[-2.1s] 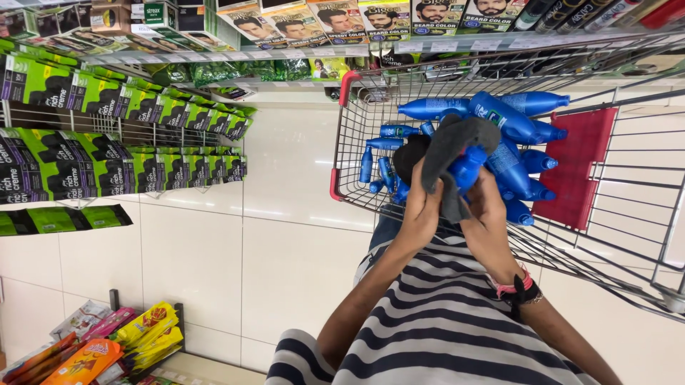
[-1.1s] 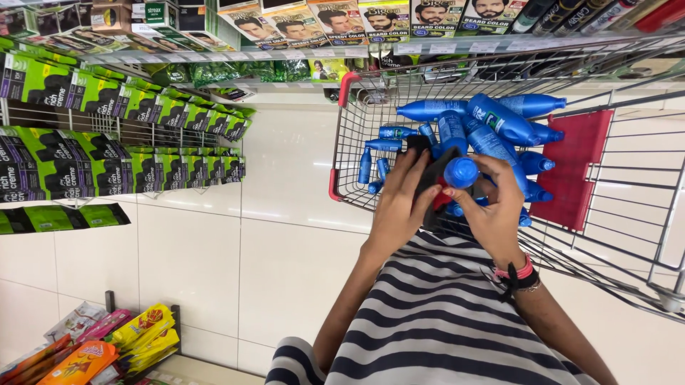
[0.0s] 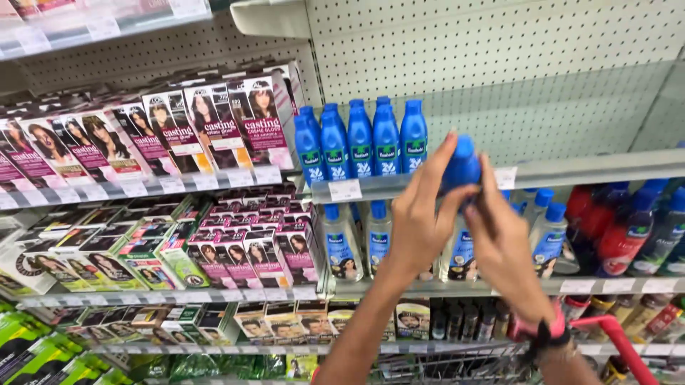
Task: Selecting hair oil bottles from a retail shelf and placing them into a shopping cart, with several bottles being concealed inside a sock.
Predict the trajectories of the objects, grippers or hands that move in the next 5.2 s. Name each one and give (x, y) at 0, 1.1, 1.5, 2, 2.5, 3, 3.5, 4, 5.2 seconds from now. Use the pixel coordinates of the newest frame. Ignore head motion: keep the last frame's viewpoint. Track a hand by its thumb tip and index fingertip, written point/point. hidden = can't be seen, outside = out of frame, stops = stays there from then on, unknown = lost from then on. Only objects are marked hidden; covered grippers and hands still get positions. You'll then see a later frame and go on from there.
small blue hair oil bottle: (461, 168) (428, 117) (423, 115) (412, 116) hidden hidden hidden hidden hidden
left hand: (474, 184)/(451, 138) (429, 113)/(423, 94) (417, 104)/(414, 97) (411, 103)/(415, 98) unknown
right hand: (467, 211)/(486, 159) (448, 117)/(440, 100) (440, 117)/(424, 108) (430, 129)/(421, 114) (463, 111)/(457, 100) (390, 353)/(386, 351) outside outside outside

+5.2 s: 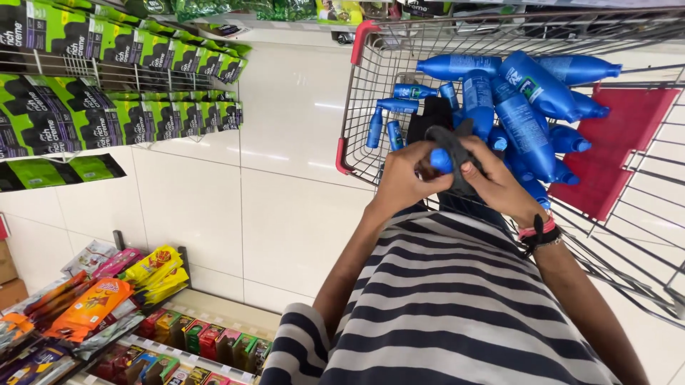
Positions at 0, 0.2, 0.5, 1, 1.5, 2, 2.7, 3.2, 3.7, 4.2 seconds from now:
grey, red and black sock: (458, 155) (467, 158) (470, 160) (468, 172) (478, 174) (496, 154) (484, 147) (477, 157) (458, 181) hidden
small blue hair oil bottle: (440, 160) (450, 148) (450, 149) (445, 137) (458, 155) (444, 148) (460, 166) (452, 159) (470, 138) outside
left hand: (451, 177)/(443, 149) (461, 171)/(452, 144) (455, 167)/(452, 140) (459, 153)/(446, 140) (463, 162)/(458, 133) (458, 155)/(440, 128) (476, 174)/(473, 147) (461, 158)/(460, 133) (466, 154)/(455, 120) (656, 360)/outside
right hand: (460, 167)/(450, 146) (471, 155)/(461, 137) (477, 155)/(468, 142) (452, 179)/(468, 133) (492, 152)/(473, 144) (530, 139)/(502, 121) (488, 148)/(495, 143) (481, 148)/(498, 126) (464, 161)/(475, 123) outside

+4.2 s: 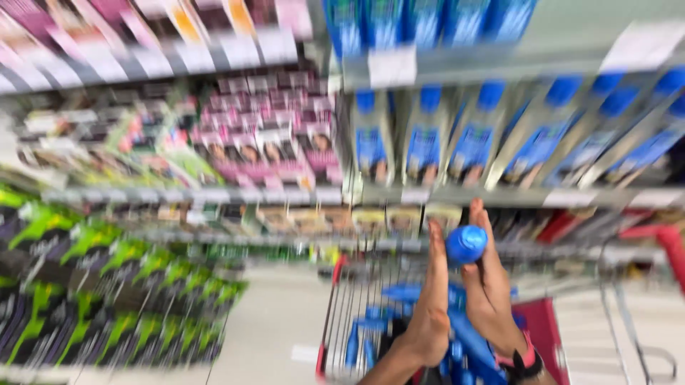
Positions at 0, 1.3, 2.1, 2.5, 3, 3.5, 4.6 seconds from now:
small blue hair oil bottle: (467, 244) outside outside outside outside outside outside
left hand: (434, 313)/(430, 231) outside outside outside outside outside outside
right hand: (465, 258)/(482, 212) outside outside outside outside outside outside

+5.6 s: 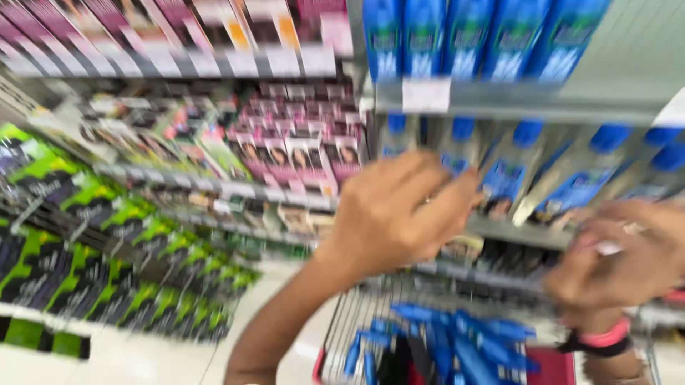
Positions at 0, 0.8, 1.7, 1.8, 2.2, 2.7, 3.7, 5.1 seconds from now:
grey, red and black sock: (413, 366) (406, 364) (432, 360) (432, 366) (392, 352) (408, 368) (419, 353) (433, 342)
small blue hair oil bottle: (369, 367) (369, 367) (371, 363) (374, 355) (383, 349) (402, 337) hidden (409, 345)
left hand: (471, 184)/(469, 172) (388, 365)/(390, 365) (383, 371)/(365, 376) (381, 364)/(360, 368) (394, 381)/(385, 357) (401, 358)/(398, 335) (409, 351)/(403, 334) (421, 368)/(416, 339)
right hand: (598, 210)/(591, 199) (406, 366)/(428, 353) (470, 361)/(449, 359) (463, 369)/(445, 367) outside/(387, 338) (411, 356)/(413, 346) (433, 341)/(421, 347) (445, 340)/(432, 350)

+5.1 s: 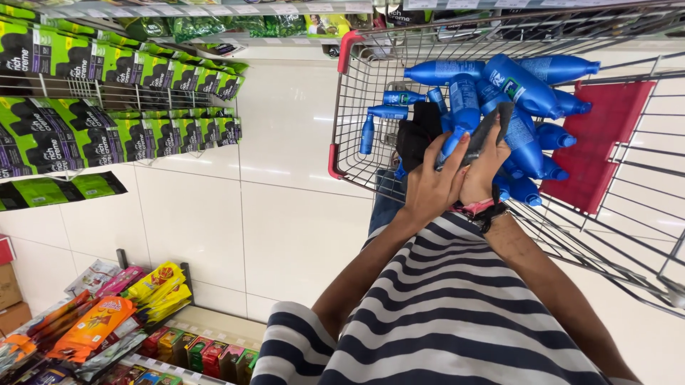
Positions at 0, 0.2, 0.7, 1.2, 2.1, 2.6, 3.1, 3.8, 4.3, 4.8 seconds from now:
grey, red and black sock: (484, 134) (481, 136) (446, 161) (443, 176) hidden hidden hidden hidden hidden hidden
small blue hair oil bottle: (451, 147) (455, 130) (421, 136) (427, 145) hidden hidden hidden hidden hidden hidden
left hand: (465, 168)/(462, 137) (465, 158)/(445, 124) (439, 136)/(437, 129) (422, 128)/(427, 123) unknown
right hand: (495, 121)/(476, 136) (497, 121)/(476, 134) (458, 142)/(471, 140) (447, 167)/(458, 126) unknown

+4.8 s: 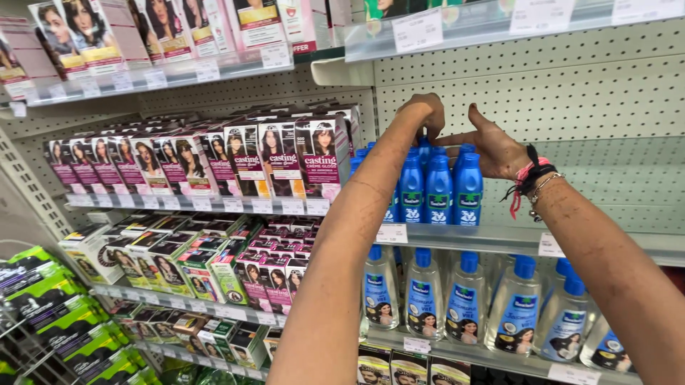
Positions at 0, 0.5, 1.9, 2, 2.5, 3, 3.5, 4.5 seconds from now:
small blue hair oil bottle: (425, 152) (403, 152) hidden hidden hidden hidden hidden hidden
left hand: (430, 138)/(429, 133) (408, 142)/(406, 141) (413, 174)/(414, 156) (406, 241)/(411, 224) outside outside outside outside
right hand: (471, 104)/(436, 146) (460, 106)/(422, 151) (565, 148)/(544, 142) (576, 220)/(551, 205) outside outside outside outside

